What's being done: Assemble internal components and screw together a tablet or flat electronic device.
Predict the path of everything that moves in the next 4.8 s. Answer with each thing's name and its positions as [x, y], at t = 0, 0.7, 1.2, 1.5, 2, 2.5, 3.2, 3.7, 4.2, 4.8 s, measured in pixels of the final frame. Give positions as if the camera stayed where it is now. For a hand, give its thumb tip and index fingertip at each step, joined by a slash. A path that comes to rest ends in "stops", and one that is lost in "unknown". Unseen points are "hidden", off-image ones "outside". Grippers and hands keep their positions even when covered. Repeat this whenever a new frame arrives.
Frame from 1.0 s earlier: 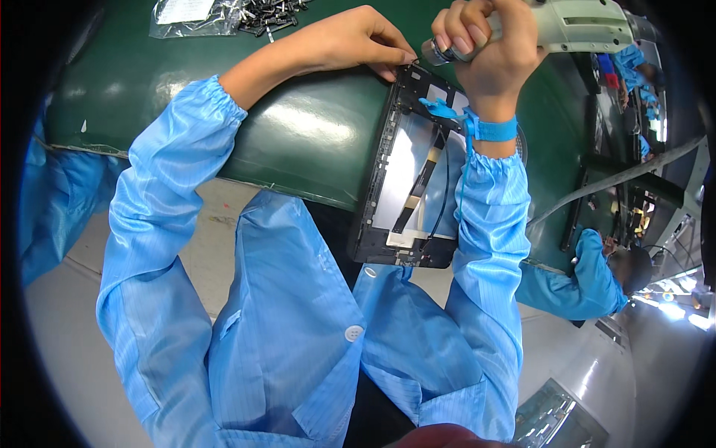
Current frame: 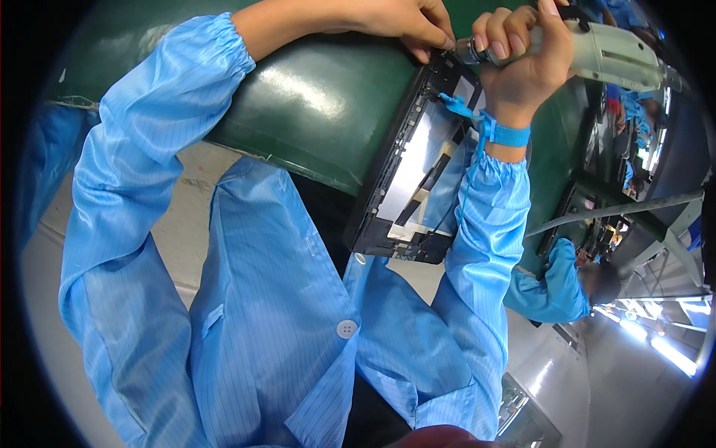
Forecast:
open black tablet assembly with silver panel: [420, 162] [428, 163] [472, 185] [510, 133] outside hidden hidden hidden hidden outside
pale green corded electric screwdriver: [576, 53] [570, 41] [544, 20] [622, 105] [612, 158] [591, 188] [587, 187] [584, 185] [589, 180] [610, 185]
left hand: [455, 45]/[443, 52] [456, 43]/[440, 49] [374, 269]/[406, 205] [377, 180]/[415, 121] outside [469, 41]/[486, 32] [456, 46]/[465, 36] [450, 41]/[461, 32] [461, 48]/[473, 38] [451, 42]/[465, 37]
right hand: [559, 0]/outside outside/[538, 24] outside [614, 63]/[605, 47] [606, 130]/[602, 120] [585, 162]/[580, 146] [581, 164]/[574, 148] [580, 162]/[571, 149] [586, 159]/[582, 139] [605, 159]/[603, 147]

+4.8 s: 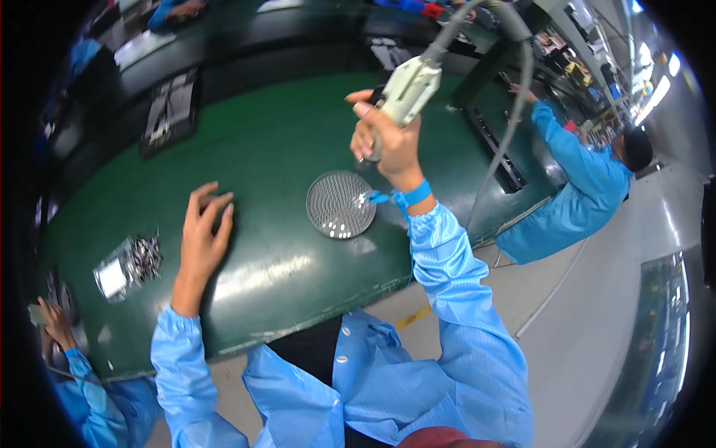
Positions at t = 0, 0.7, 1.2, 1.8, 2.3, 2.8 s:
pale green corded electric screwdriver: [401, 103] [336, 115] [354, 125] stops
left hand: [228, 212]/[229, 199] [229, 216]/[230, 206] [267, 190]/[251, 181] [223, 294]/[191, 284] [237, 311]/[205, 292] [227, 339]/[197, 315]
right hand: [358, 107]/[350, 102] [307, 131]/[306, 135] [317, 134]/[315, 132] stops

